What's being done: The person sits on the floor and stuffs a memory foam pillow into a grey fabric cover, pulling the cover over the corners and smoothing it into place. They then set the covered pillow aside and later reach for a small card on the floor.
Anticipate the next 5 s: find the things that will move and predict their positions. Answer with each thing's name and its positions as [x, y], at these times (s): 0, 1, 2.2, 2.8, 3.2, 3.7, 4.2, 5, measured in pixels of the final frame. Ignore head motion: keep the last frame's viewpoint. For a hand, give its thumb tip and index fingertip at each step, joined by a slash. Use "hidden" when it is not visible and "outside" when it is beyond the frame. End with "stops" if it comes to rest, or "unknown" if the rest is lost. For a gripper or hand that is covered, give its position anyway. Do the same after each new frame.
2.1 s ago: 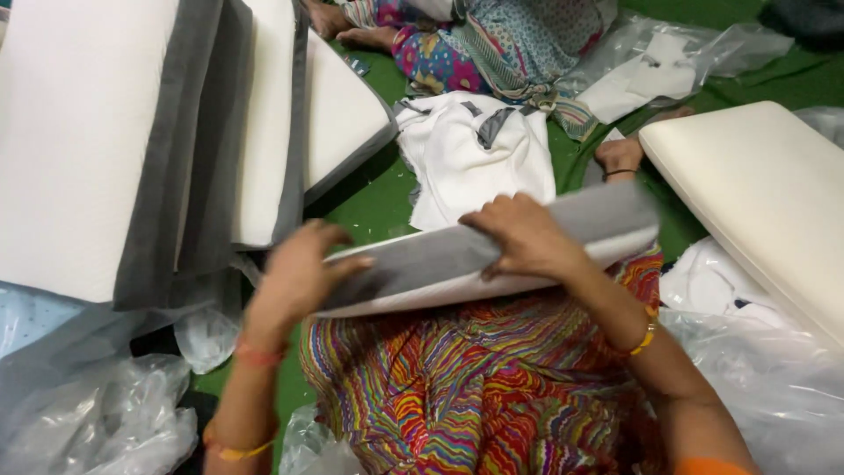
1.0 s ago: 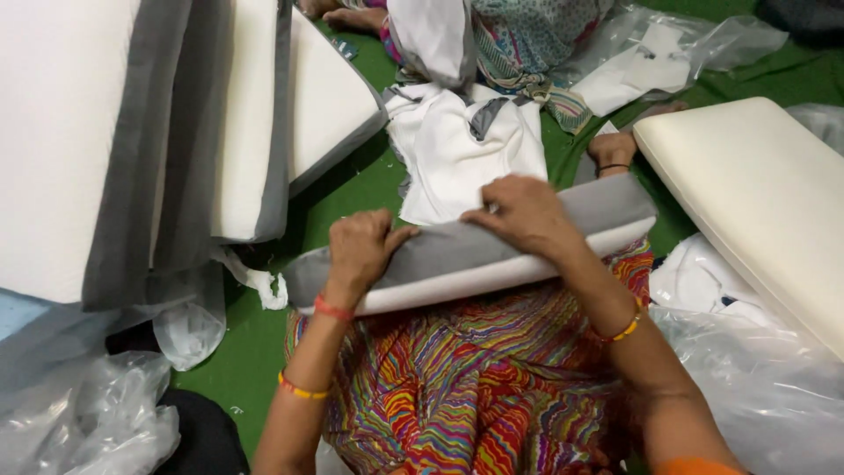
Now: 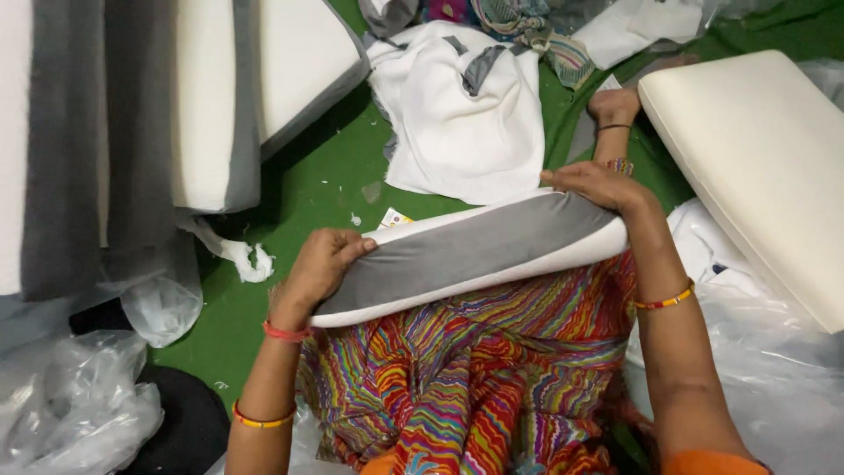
white pillow with grey-sided cover: [464, 257] [454, 207] [465, 208] [462, 206] [449, 201] [441, 203] [478, 251] [438, 303]
left hand: [369, 242]/[361, 251] [384, 180]/[356, 195] [378, 178]/[354, 187] [380, 167]/[356, 183] [373, 154]/[348, 173] [308, 194]/[285, 201] [332, 260]/[294, 277] [394, 226]/[377, 210]
right hand: [548, 177]/[556, 189] [383, 193]/[402, 180] [657, 114]/[612, 114] [434, 180]/[467, 159] [413, 159]/[450, 143] [533, 117]/[556, 113] [605, 158]/[618, 177] [402, 259]/[407, 237]

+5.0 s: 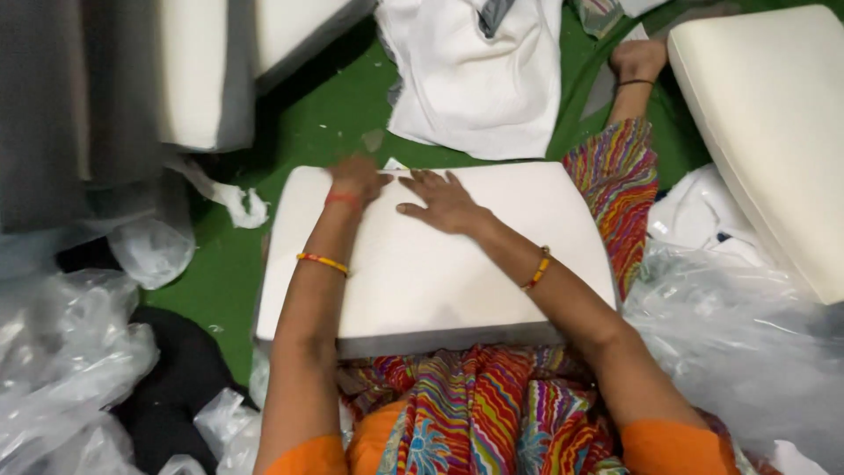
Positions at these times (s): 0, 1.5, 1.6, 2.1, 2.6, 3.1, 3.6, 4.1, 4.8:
white pillow with grey-sided cover: [438, 257] [428, 263] [429, 263] [434, 268] [435, 270] [430, 261] [445, 253] [454, 251] [455, 256]
left hand: [395, 174]/[377, 156] [293, 177]/[292, 183] [289, 176]/[292, 183] [300, 191]/[303, 193] [299, 188]/[296, 193] [310, 166]/[295, 173] [311, 170]/[301, 178] [313, 171]/[305, 183] [314, 175]/[307, 183]
right hand: [403, 210]/[408, 186] [516, 148]/[529, 156] [519, 148]/[531, 156] [520, 148]/[533, 153] [520, 152]/[534, 157] [512, 153]/[525, 157] [397, 184]/[410, 167] [335, 203]/[351, 168] [540, 150]/[564, 157]

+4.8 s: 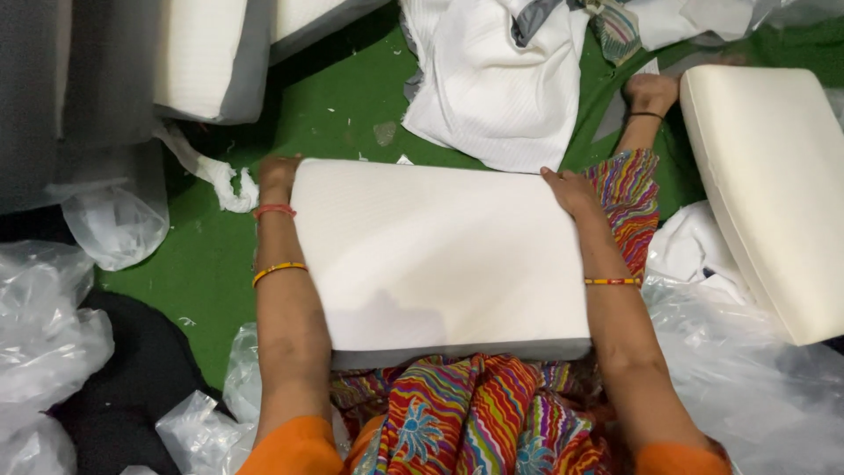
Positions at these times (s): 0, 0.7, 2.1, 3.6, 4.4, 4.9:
white pillow with grey-sided cover: [442, 260] [458, 209] [444, 253] [463, 254] [451, 260] [468, 250]
left hand: [301, 159]/[291, 166] [214, 74]/[217, 79] [436, 246]/[392, 248] [415, 243]/[378, 213] [428, 250]/[403, 257] [420, 246]/[382, 225]
right hand: [541, 169]/[558, 178] [685, 103]/[681, 112] [535, 203]/[542, 221] [458, 240]/[483, 222] [435, 270]/[458, 252] [494, 222]/[525, 202]

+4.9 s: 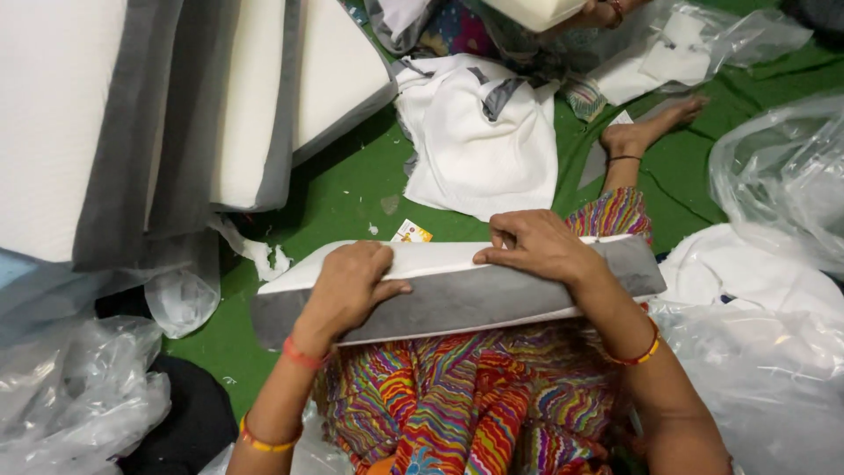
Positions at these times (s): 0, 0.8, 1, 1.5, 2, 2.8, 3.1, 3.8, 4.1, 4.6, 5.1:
white pillow with grey-sided cover: [455, 290] [453, 310] [454, 317] [435, 308] [447, 317] [449, 316] [453, 315] [447, 303] [450, 245] outside outside
left hand: [411, 289]/[380, 273] [373, 306]/[346, 323] [383, 320]/[342, 324] [396, 229]/[386, 220] [346, 223]/[329, 225] [335, 219]/[325, 219] [324, 283]/[290, 264] [279, 314]/[268, 300] [332, 229]/[319, 208] [483, 150]/[441, 93] [353, 298]/[343, 275]
right hand: [476, 264]/[505, 244] [471, 281]/[485, 290] [485, 295]/[497, 287] [408, 270]/[408, 235] [524, 236]/[543, 237] [527, 236]/[543, 241] [553, 263]/[563, 249] [585, 310]/[595, 312] [587, 297]/[586, 283] outside [435, 258]/[437, 254]

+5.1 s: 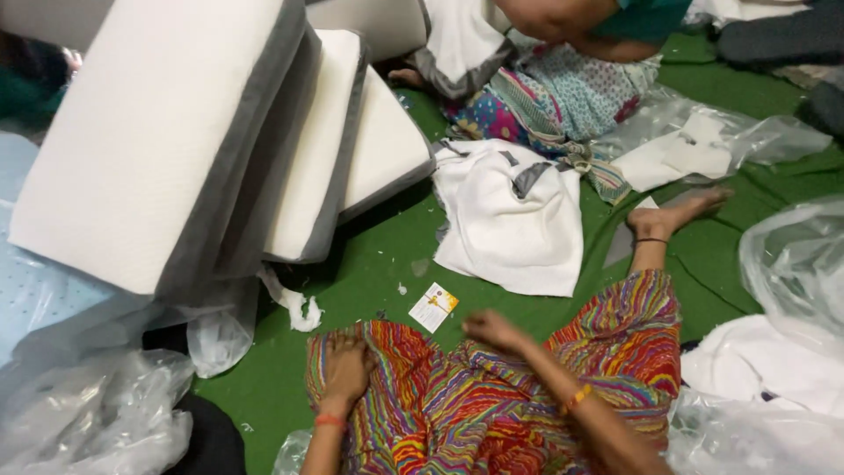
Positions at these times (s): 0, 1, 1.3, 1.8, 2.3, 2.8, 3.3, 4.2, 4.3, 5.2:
left hand: [381, 359]/[372, 335] [406, 348]/[393, 342] [407, 347]/[392, 342] stops
right hand: [463, 320]/[464, 316] [497, 338]/[497, 337] stops

